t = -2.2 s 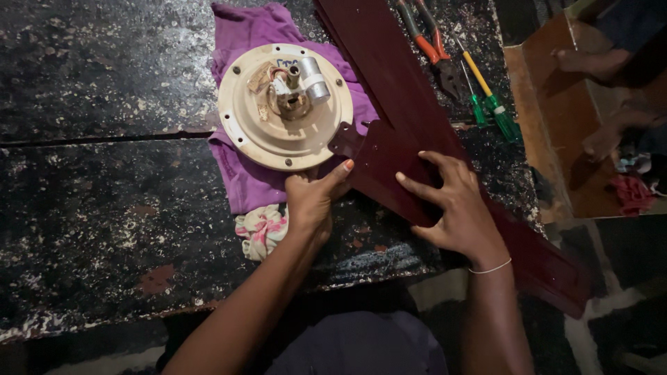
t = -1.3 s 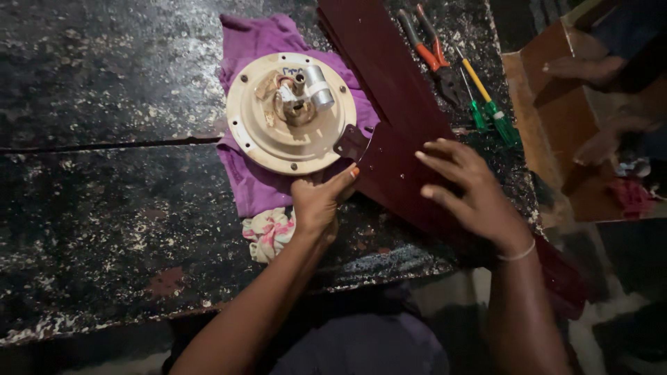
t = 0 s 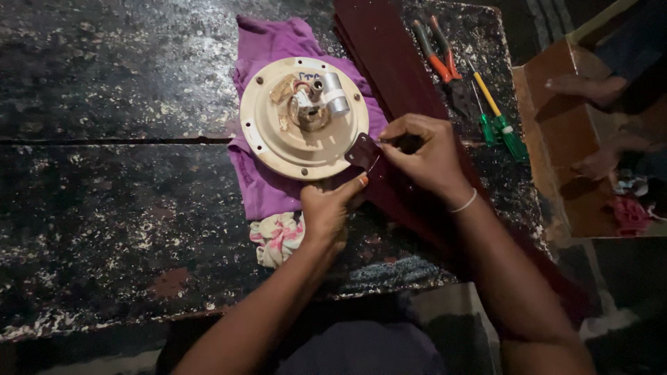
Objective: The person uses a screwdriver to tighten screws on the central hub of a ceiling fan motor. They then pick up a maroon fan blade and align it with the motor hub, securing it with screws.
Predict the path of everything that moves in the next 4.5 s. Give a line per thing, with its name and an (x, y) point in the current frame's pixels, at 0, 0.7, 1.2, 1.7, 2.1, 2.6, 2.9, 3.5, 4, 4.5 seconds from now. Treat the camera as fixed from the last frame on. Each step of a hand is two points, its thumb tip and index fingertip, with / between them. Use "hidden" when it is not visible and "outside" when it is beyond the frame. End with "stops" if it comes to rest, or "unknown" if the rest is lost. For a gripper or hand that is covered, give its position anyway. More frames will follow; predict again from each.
green-handled screwdriver with yellow shaft: (498, 114) (498, 114) (498, 114) (498, 114) (498, 114) (498, 114) (498, 114) (510, 110) (562, 108) (472, 122)
small metal screw: (378, 144) (365, 139) stops
right hand: (383, 145)/(384, 138) (369, 142)/(372, 133) (377, 144)/(369, 140) (377, 143)/(363, 137) (376, 144)/(368, 139) (381, 148)/(366, 134) (481, 120)/(486, 97) (525, 143)/(538, 147) (656, 101)/outside (525, 101)/(537, 69)

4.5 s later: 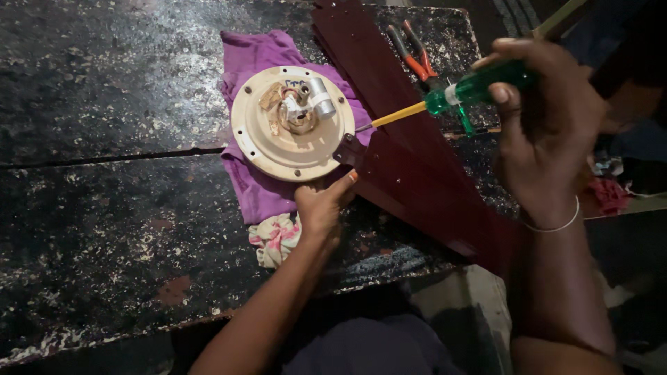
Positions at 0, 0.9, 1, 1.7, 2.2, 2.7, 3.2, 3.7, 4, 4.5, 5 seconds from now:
green-handled screwdriver with yellow shaft: (443, 100) (402, 95) (402, 95) (390, 87) (393, 86) (386, 86) (380, 84) (392, 87) (398, 85) (402, 88) (404, 89)
left hand: (353, 174)/(344, 169) (353, 174)/(347, 171) (353, 174)/(346, 170) (352, 174)/(345, 168) (352, 173)/(342, 166) (341, 170)/(337, 165) stops
right hand: (493, 83)/(501, 54) (453, 74)/(449, 41) (453, 72)/(448, 39) (418, 64)/(426, 22) (441, 54)/(441, 9) (437, 59)/(442, 13) (428, 61)/(428, 13) (427, 58)/(442, 13) (437, 51)/(445, 17) (441, 57)/(452, 21) (448, 55)/(456, 13)

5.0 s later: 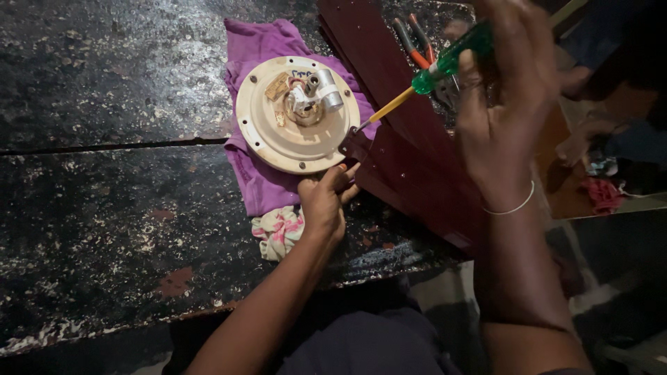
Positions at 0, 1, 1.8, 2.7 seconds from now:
green-handled screwdriver with yellow shaft: (429, 78) (420, 72) (413, 73) (426, 76)
right hand: (465, 46)/(478, 1) (452, 53)/(472, 6) (438, 48)/outside (459, 45)/(475, 8)

